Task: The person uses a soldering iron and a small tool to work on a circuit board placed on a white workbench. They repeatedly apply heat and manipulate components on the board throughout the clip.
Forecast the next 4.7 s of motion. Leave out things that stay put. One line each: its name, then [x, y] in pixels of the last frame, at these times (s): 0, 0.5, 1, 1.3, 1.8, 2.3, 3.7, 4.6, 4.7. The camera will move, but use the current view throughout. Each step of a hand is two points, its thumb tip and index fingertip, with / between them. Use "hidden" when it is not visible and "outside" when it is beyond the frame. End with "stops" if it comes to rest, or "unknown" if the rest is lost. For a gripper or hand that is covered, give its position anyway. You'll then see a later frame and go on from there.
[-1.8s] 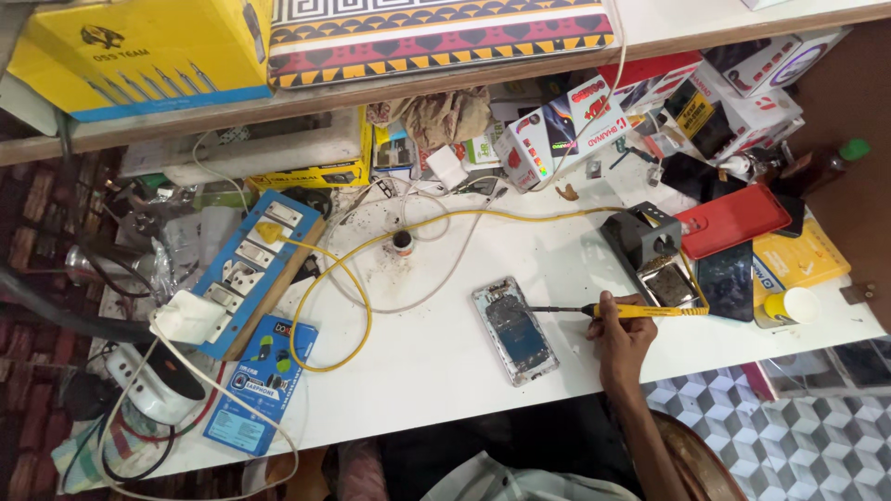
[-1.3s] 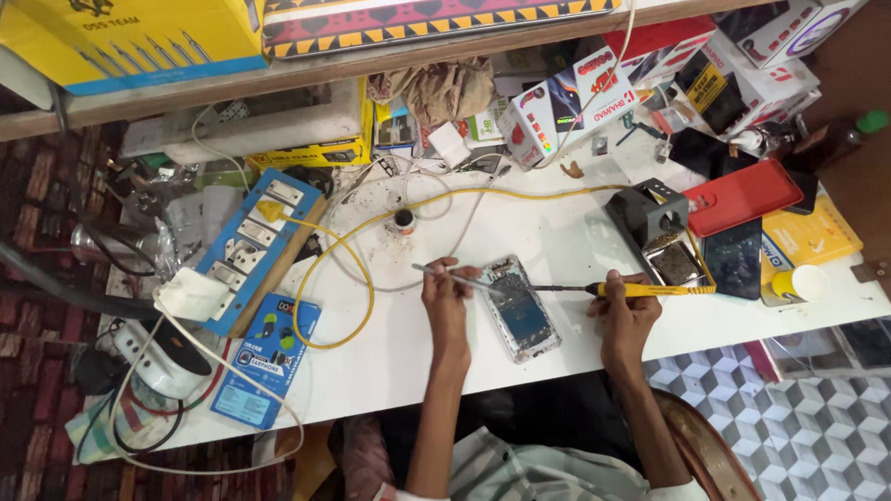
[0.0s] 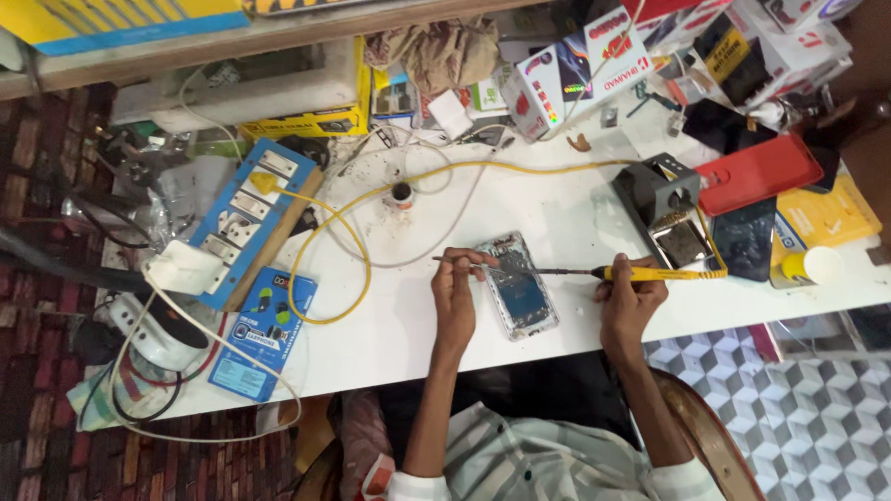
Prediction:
left hand: [462, 255]/[478, 260] [470, 254]/[488, 260] [481, 263]/[492, 273] [479, 265]/[492, 275] [478, 266]/[490, 279] [475, 269]/[488, 279] stops

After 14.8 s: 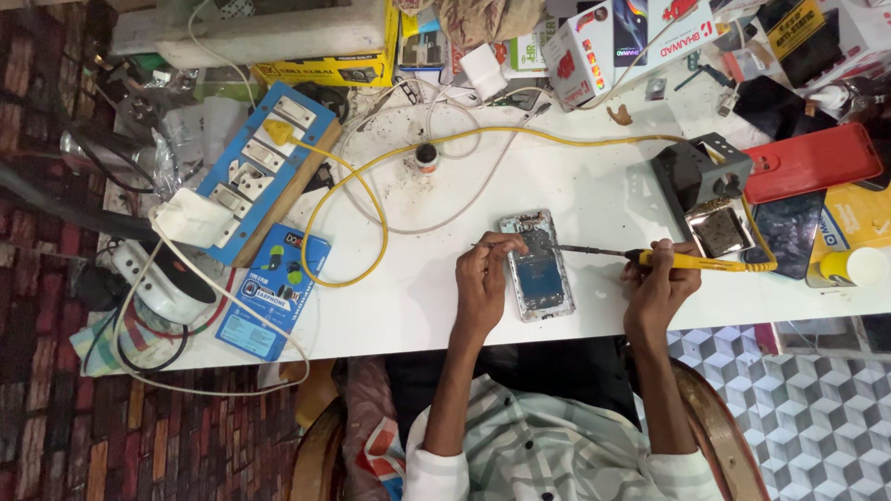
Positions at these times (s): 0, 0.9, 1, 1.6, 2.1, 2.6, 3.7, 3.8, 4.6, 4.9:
right hand: [667, 239]/[660, 253] [675, 241]/[665, 254] [674, 241]/[664, 255] [677, 242]/[670, 256] [683, 241]/[671, 254] [674, 239]/[661, 252] [670, 240]/[662, 255] [672, 242]/[664, 256] [676, 245]/[668, 262] [686, 238]/[673, 250]

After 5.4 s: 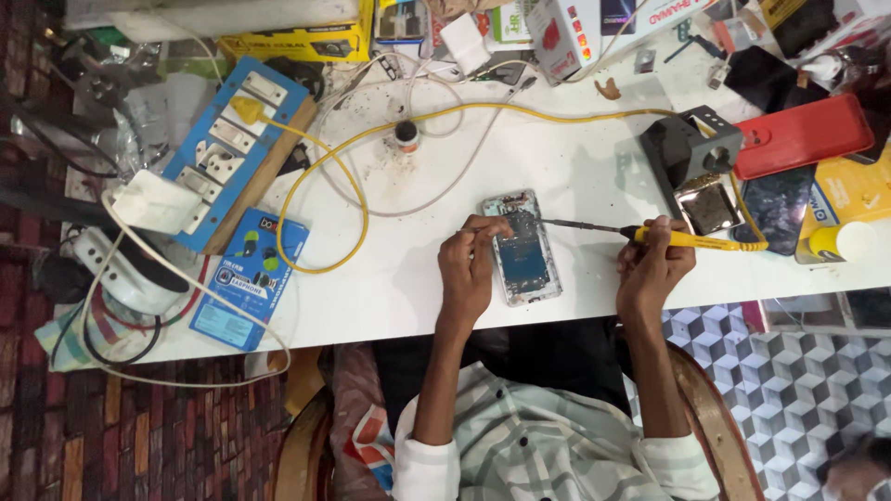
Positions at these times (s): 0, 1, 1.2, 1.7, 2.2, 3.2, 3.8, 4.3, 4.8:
right hand: [666, 217]/[650, 233] [656, 214]/[643, 226] [657, 214]/[643, 227] [661, 218]/[647, 229] [670, 217]/[654, 227] [649, 232]/[648, 239] stops

